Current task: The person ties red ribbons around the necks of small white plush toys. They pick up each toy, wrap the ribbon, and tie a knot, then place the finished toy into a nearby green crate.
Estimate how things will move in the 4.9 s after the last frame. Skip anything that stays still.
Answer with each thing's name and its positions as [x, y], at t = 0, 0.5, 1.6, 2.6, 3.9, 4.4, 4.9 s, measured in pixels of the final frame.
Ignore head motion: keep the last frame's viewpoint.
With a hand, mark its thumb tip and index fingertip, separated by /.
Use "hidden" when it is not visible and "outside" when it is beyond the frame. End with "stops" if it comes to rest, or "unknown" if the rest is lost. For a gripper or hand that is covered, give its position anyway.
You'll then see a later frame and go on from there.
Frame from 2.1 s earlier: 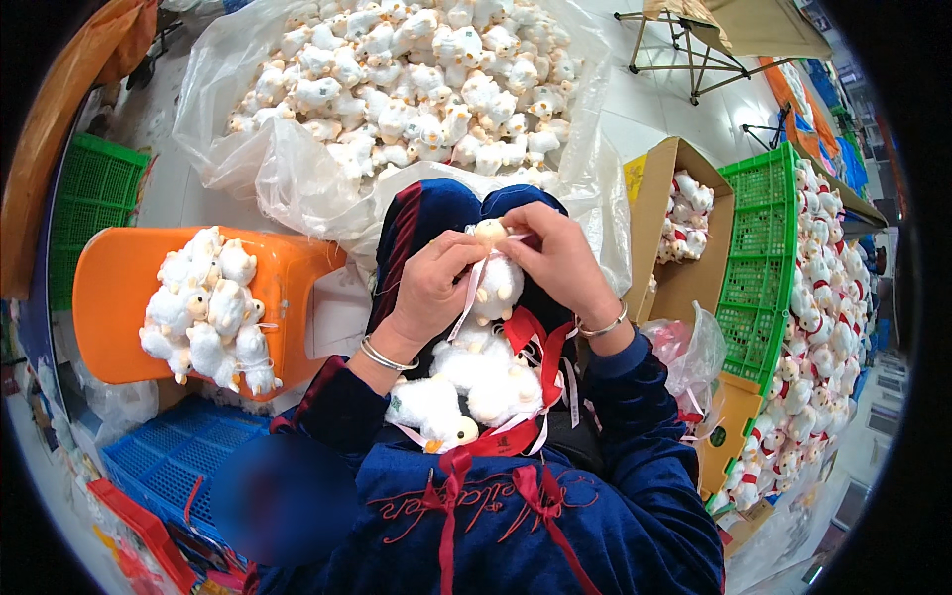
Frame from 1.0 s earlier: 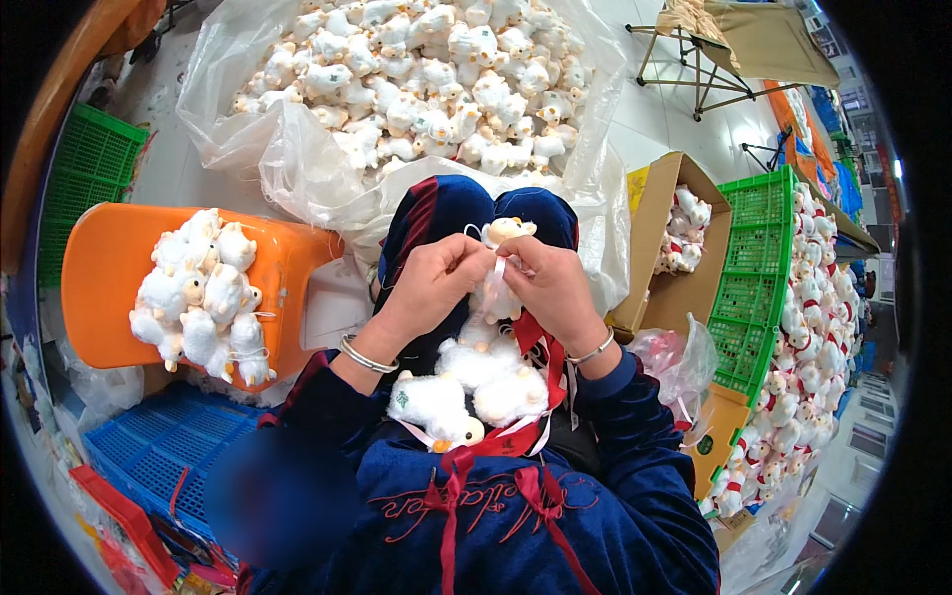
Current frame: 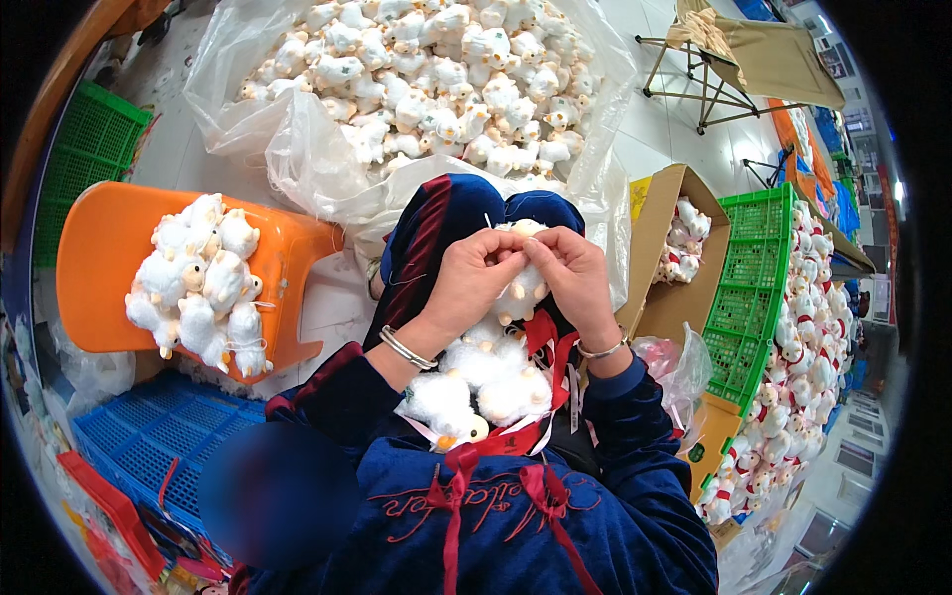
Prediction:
red cape with pink ribbon: [525, 250] [540, 250] hidden [551, 257] [550, 256] [551, 252] hidden
left hand: [524, 256]/[527, 248] [530, 258]/[530, 254] [536, 270]/[529, 270] [538, 265]/[533, 266] [542, 264]/[540, 264] [542, 263]/[543, 260] [548, 266]/[536, 264]
right hand: [528, 246]/[526, 249] [553, 247]/[554, 250] [510, 286]/[517, 279] [560, 238]/[556, 252] [556, 266]/[549, 252] [557, 252]/[559, 246] [556, 243]/[554, 244]

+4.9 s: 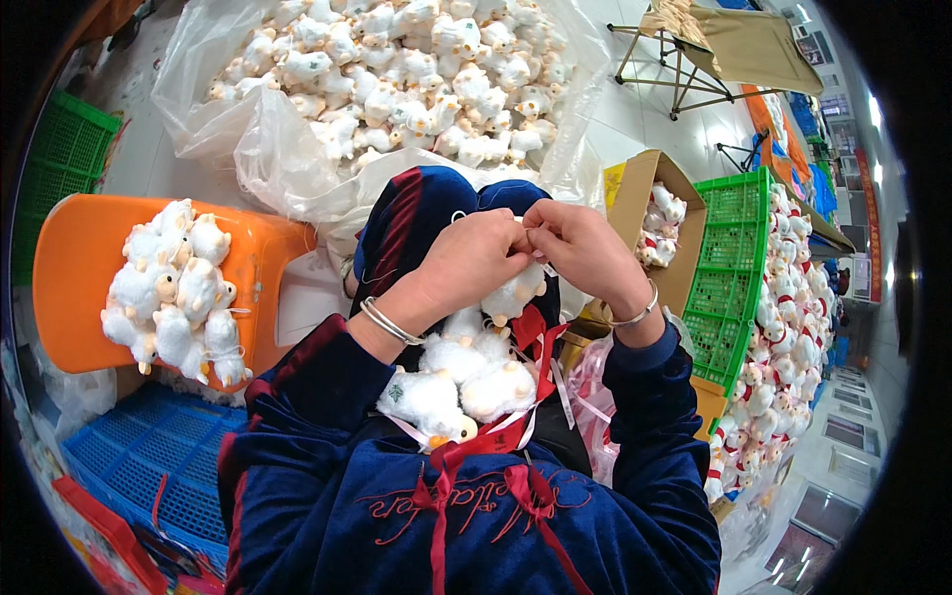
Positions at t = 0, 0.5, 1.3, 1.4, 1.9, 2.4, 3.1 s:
right hand: [534, 233]/[531, 233] [536, 252]/[536, 244] [530, 253]/[535, 247] [529, 255]/[537, 247] stops

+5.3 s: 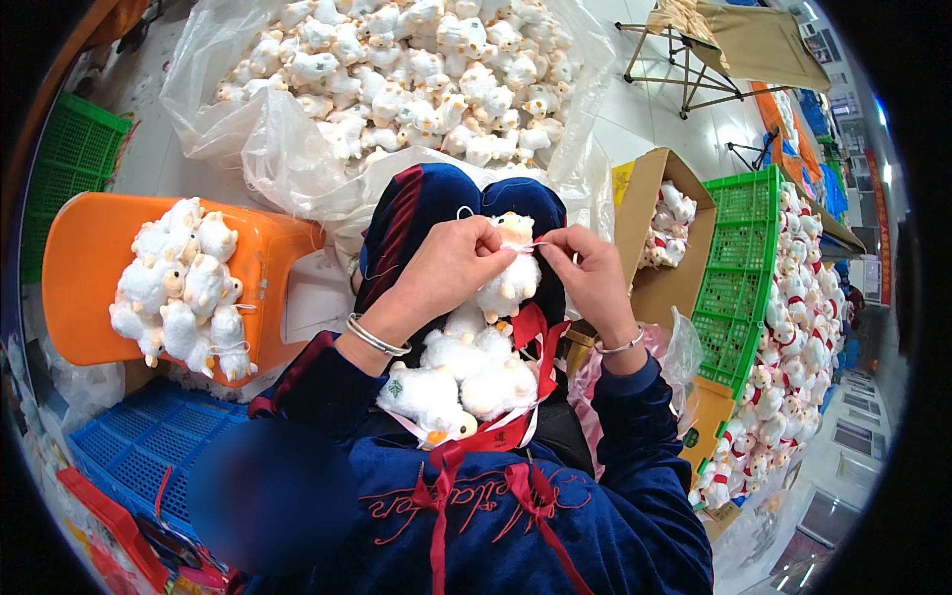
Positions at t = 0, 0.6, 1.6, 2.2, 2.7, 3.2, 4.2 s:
left hand: [511, 255]/[492, 256] [512, 244]/[496, 251] [504, 268]/[493, 263] [500, 266]/[492, 266] [503, 247]/[495, 255] [503, 254]/[494, 268] [481, 267]/[478, 268]
right hand: [547, 251]/[543, 245] [551, 244]/[540, 244] [526, 261]/[530, 263] [525, 256]/[525, 257] [532, 252]/[530, 258] [535, 254]/[533, 258] [534, 265]/[533, 258]

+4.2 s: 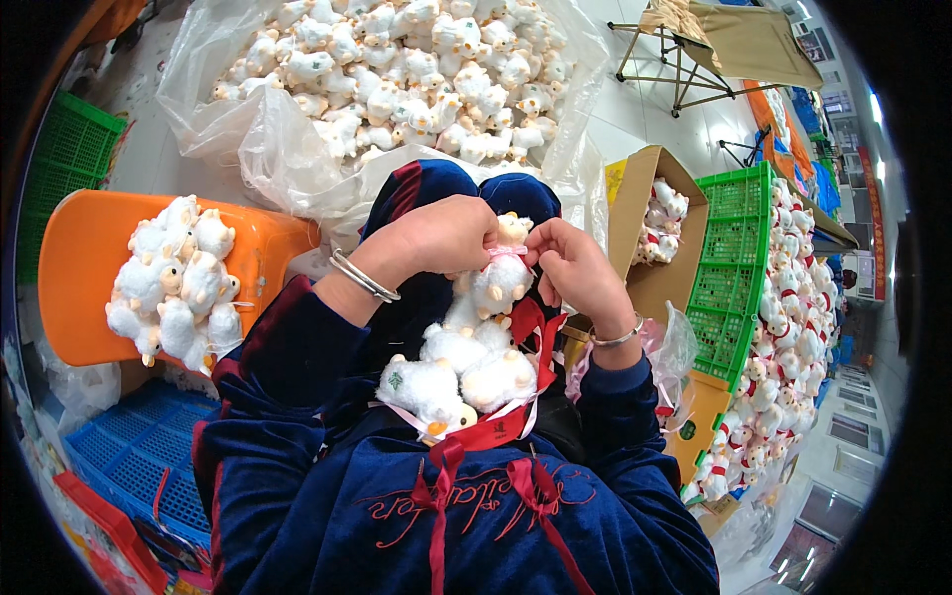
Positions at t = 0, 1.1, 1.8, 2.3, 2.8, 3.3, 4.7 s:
white plush toy: [501, 271] [512, 276] [518, 274] [520, 274] [514, 269] [523, 274] [508, 267]
red cape with pink ribbon: [507, 250] [526, 254] [539, 259] [539, 264] [528, 261] [532, 276] [515, 265]
left hand: [479, 261]/[476, 263] [519, 258]/[486, 261] [519, 245]/[492, 254] [524, 248]/[497, 254] [524, 265]/[493, 262] [537, 283]/[507, 280] [478, 251]/[465, 264]
right hand: [531, 259]/[530, 252] [537, 264]/[538, 253] [547, 273]/[547, 267] [544, 288]/[544, 280] [536, 271]/[537, 260] [545, 269]/[544, 279] [535, 260]/[540, 265]

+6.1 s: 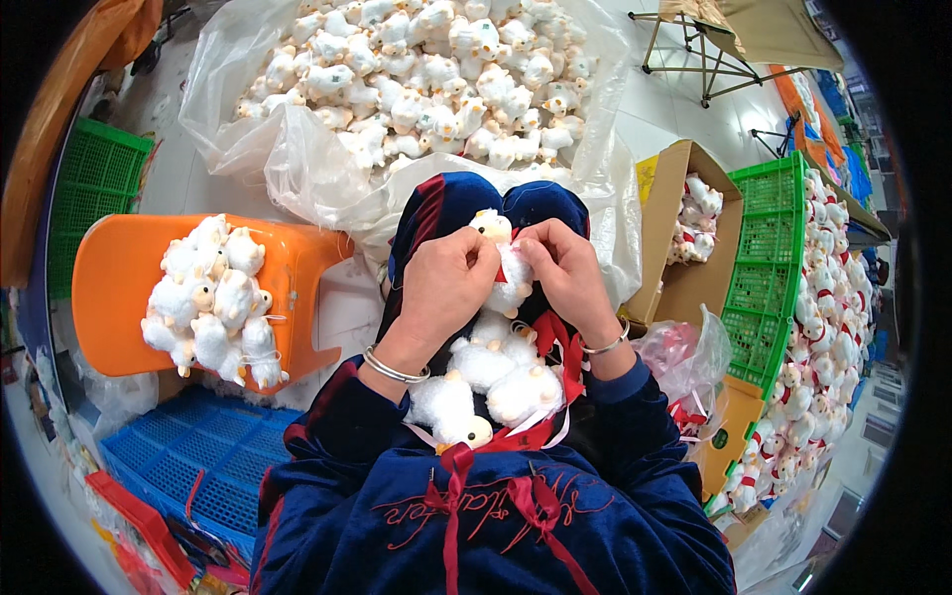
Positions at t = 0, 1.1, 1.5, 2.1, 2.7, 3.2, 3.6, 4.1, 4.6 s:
white plush toy: [503, 265] [501, 271] [500, 281] [503, 276] [503, 291] [526, 270] [530, 280] hidden hidden
red cape with pink ribbon: [506, 253] [500, 263] [522, 280] [524, 282] [509, 291] [523, 268] [536, 282] hidden hidden
left hand: [495, 246]/[484, 257] [472, 252]/[460, 251] [513, 291]/[478, 228] [516, 280]/[492, 247] [494, 294]/[494, 252] [521, 300]/[518, 268] [532, 306]/[522, 313] [483, 262]/[497, 258] [491, 317]/[497, 275]
right hand: [524, 243]/[522, 246] [541, 246]/[525, 253] [530, 286]/[526, 284] [515, 314]/[524, 313] [528, 324]/[529, 289] [533, 320]/[545, 262] [543, 322]/[553, 282] [722, 293]/[734, 272] [548, 334]/[545, 308]

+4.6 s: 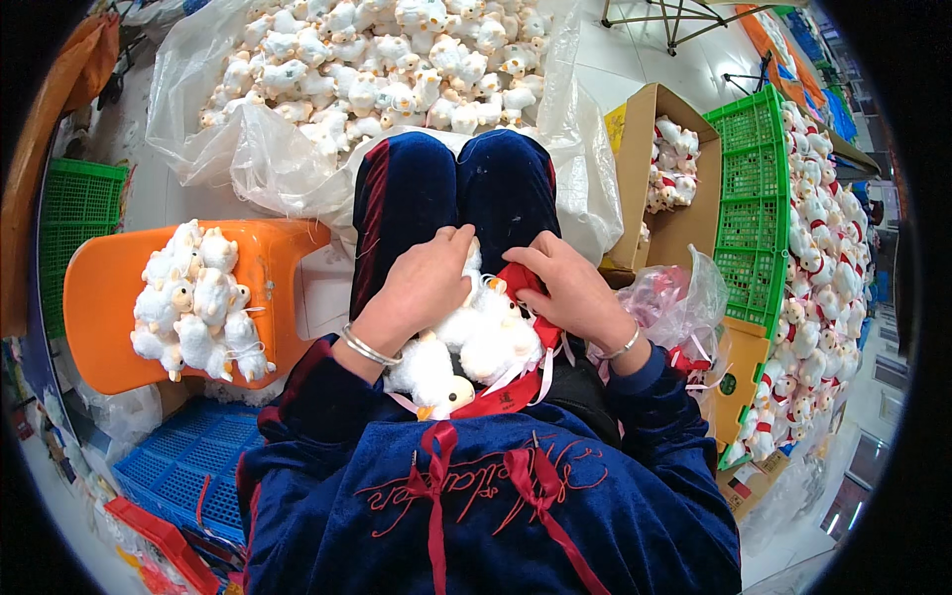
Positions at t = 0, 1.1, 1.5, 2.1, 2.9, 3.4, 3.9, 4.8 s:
red cape with pink ribbon: [519, 281] [494, 196] [482, 219] [401, 172] [447, 202] [475, 195] [454, 230] [490, 201]
white plush toy: [427, 376] [427, 376] [427, 376] [422, 382] [498, 245] [510, 233] [477, 220] [461, 212]
left hand: [463, 277]/[463, 234] [503, 225]/[513, 240] [468, 217]/[464, 179] [384, 152]/[395, 147] [449, 206]/[430, 207] [459, 213]/[461, 207] [495, 243]/[475, 208] [467, 226]/[462, 215]
right hand: [522, 287]/[516, 260] [515, 205]/[507, 200] [513, 228]/[517, 223] [458, 377]/[411, 357] [493, 262]/[477, 192] [499, 253]/[485, 163] [495, 207]/[473, 164] [496, 192]/[498, 197]

